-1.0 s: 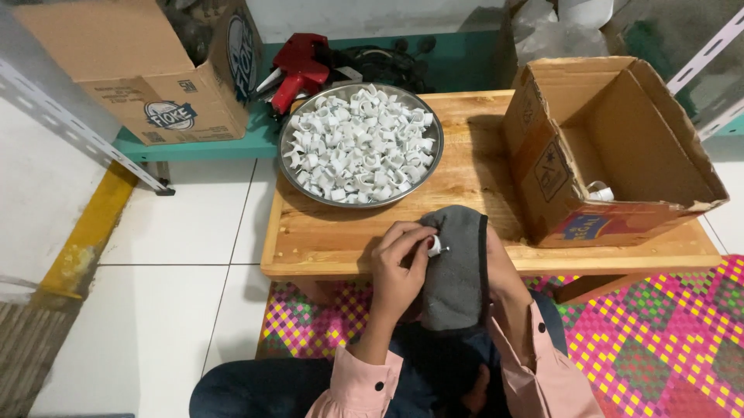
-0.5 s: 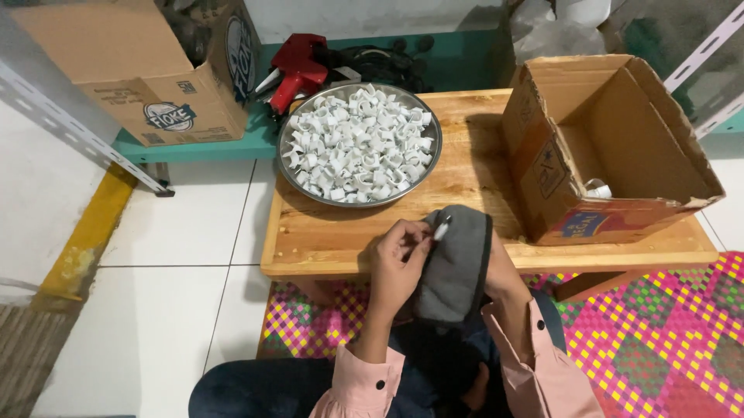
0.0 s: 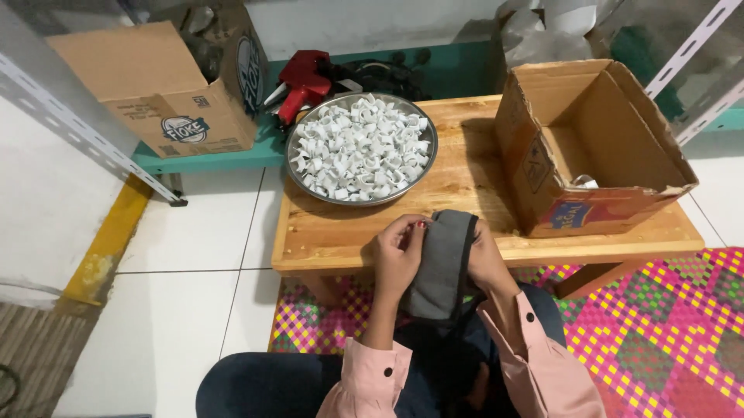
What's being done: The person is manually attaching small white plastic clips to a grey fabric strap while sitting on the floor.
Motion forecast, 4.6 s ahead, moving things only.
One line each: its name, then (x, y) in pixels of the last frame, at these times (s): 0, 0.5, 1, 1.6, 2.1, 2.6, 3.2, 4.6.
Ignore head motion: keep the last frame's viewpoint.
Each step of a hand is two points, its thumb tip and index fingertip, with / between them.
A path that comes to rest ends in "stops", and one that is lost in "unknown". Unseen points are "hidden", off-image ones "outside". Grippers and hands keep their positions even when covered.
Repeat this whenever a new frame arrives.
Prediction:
left hand: (422, 219)/(433, 218) (429, 225)/(439, 228) (423, 216)/(436, 222) (421, 216)/(433, 218) (433, 227)/(442, 221) (423, 215)/(429, 232) (408, 207)/(419, 224) (427, 220)/(425, 235)
right hand: (422, 232)/(435, 239) (451, 214)/(446, 228) (441, 217)/(436, 221) (437, 219)/(435, 220) (446, 215)/(444, 228) (442, 234)/(444, 212) (444, 237)/(447, 221) (442, 231)/(435, 232)

